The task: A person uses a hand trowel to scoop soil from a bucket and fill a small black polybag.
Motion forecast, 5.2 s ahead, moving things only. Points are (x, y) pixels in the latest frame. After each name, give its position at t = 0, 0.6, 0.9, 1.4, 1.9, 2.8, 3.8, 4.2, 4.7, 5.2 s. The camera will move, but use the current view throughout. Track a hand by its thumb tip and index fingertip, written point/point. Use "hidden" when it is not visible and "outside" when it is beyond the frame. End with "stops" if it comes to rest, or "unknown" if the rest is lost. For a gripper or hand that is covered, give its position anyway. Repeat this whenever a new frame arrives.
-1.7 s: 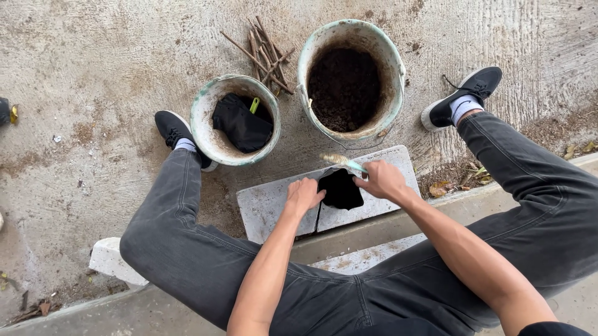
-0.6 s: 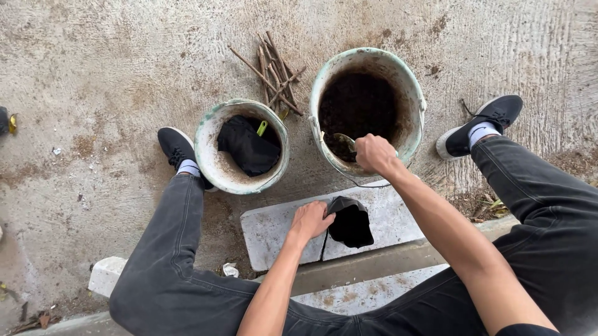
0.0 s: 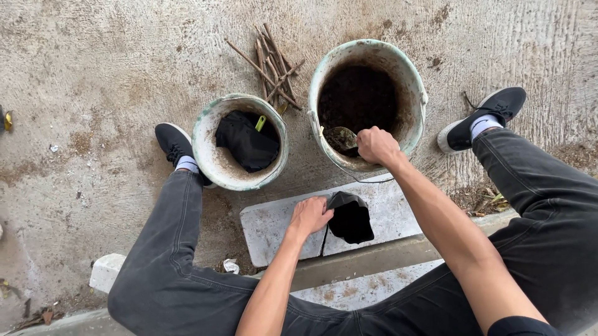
teal hand trowel: (348, 140) (350, 131) (358, 123) (366, 135) (373, 161) (359, 219) (373, 200) (367, 199) (368, 195) (364, 204)
left hand: (331, 214)/(321, 216) (328, 218)/(319, 220) (329, 219)/(319, 223) (330, 221)/(318, 226) (327, 220)/(319, 222) (327, 217)/(320, 219) (331, 216)/(325, 214) (333, 213)/(327, 211) (334, 211)/(326, 212) (328, 227)/(319, 227)
right hand: (361, 144)/(363, 152) (361, 132)/(364, 140) (370, 128)/(371, 137) (379, 144)/(377, 151) (384, 172)/(384, 177) (388, 231)/(375, 223) (367, 218)/(367, 214) (368, 212)/(370, 210) (372, 209)/(374, 211) (371, 221)/(379, 227)

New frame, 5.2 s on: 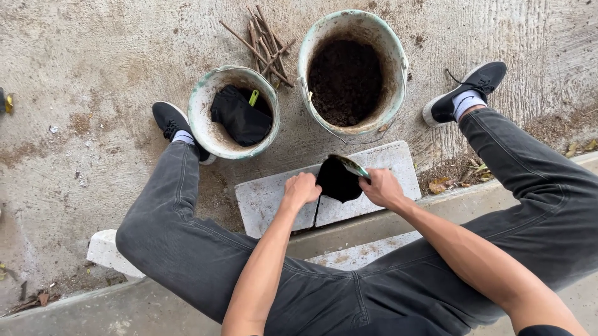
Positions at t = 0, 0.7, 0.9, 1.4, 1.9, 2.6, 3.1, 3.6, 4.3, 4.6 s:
teal hand trowel: (353, 167) (351, 169) (351, 168) (352, 170) (352, 168) (352, 170) (352, 119) (349, 88) (329, 97) (333, 102)
left hand: (319, 191)/(311, 194) (316, 186)/(310, 190) (318, 187)/(311, 191) (318, 190)/(313, 191) (322, 190)/(314, 191) (326, 185)/(315, 190) (325, 186)/(315, 185) (327, 178)/(316, 183) (325, 179)/(316, 182) (323, 182)/(314, 184)
right hand: (360, 183)/(367, 189) (359, 186)/(367, 189) (360, 185)/(369, 191) (359, 187)/(367, 191) (357, 187)/(368, 192) (357, 184)/(366, 189) (361, 138)/(363, 142) (360, 100)/(361, 96) (338, 105)/(339, 108) (342, 110)/(344, 113)

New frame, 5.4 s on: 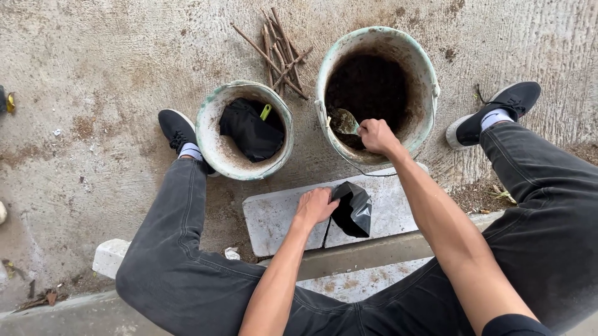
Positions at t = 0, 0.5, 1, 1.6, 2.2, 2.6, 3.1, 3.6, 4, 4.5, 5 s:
teal hand trowel: (349, 124) (350, 119) (358, 105) (380, 127) (377, 177) (374, 211) (371, 212) (372, 217) (369, 218) (364, 210) (358, 212)
right hand: (357, 128)/(358, 132) (362, 122)/(362, 126) (371, 110)/(369, 122) (395, 137)/(392, 149) (397, 189)/(393, 205) (394, 217)/(399, 233) (389, 220)/(397, 233) (389, 226)/(393, 230) (387, 224)/(391, 228) (393, 226)/(376, 218) (378, 223)/(366, 215)

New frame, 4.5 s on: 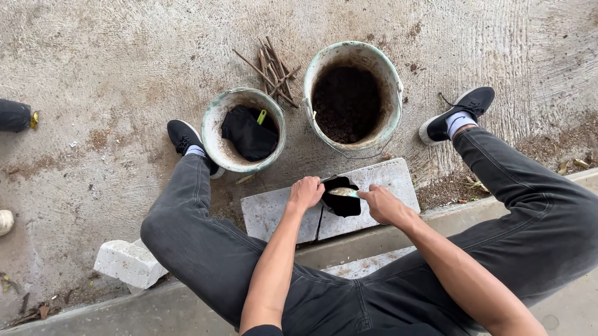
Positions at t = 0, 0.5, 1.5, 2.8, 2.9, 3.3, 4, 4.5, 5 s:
teal hand trowel: (349, 192) (343, 195) (354, 199) (350, 170) (345, 170) (343, 172) (345, 173) stops
left hand: (322, 187)/(316, 192) (322, 187)/(316, 192) (322, 188)/(316, 193) (323, 202)/(316, 202) (323, 204)/(315, 203) (322, 209)/(311, 210) (321, 205)/(312, 205) (322, 200)/(312, 202) (323, 199)/(315, 201)
right hand: (375, 204)/(360, 200) (362, 203)/(351, 198) (375, 202)/(369, 204) (358, 191)/(362, 195) stops

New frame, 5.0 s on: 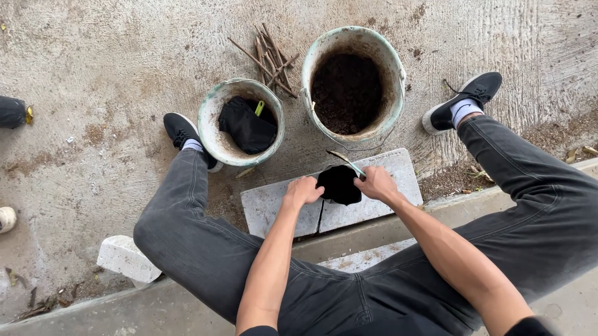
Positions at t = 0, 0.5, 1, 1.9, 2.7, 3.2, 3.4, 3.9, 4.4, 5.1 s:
teal hand trowel: (349, 163) (348, 159) (354, 112) (332, 102) (342, 107) (338, 110) (337, 112) (337, 117) (342, 101) (356, 116)
left hand: (323, 192)/(315, 194) (322, 188)/(312, 194) (327, 172)/(312, 186) (330, 173)/(315, 184) (332, 179)/(315, 186) (331, 180)/(314, 187) (331, 179)/(314, 187) (330, 178)/(314, 187) (326, 183)/(313, 190) (320, 183)/(314, 182)
right hand: (356, 184)/(363, 188) (356, 181)/(362, 184) (361, 131)/(365, 140) (349, 113)/(341, 104) (356, 120)/(354, 117) (353, 117)/(353, 117) (350, 119)/(353, 120) (347, 119)/(349, 121) (353, 101)/(355, 108) (370, 117)/(372, 127)

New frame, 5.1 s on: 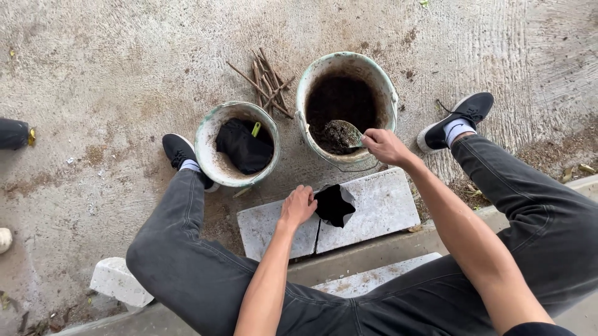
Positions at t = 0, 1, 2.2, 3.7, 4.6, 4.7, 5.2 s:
teal hand trowel: (350, 136) (349, 202) (341, 208) (346, 211) (343, 200) (340, 207) (334, 199)
right hand: (364, 138)/(366, 147) (362, 201)/(370, 207) (361, 212)/(354, 209) (360, 208)/(360, 210) (365, 203)/(359, 204) (361, 208)/(357, 210) (355, 204)/(349, 203)

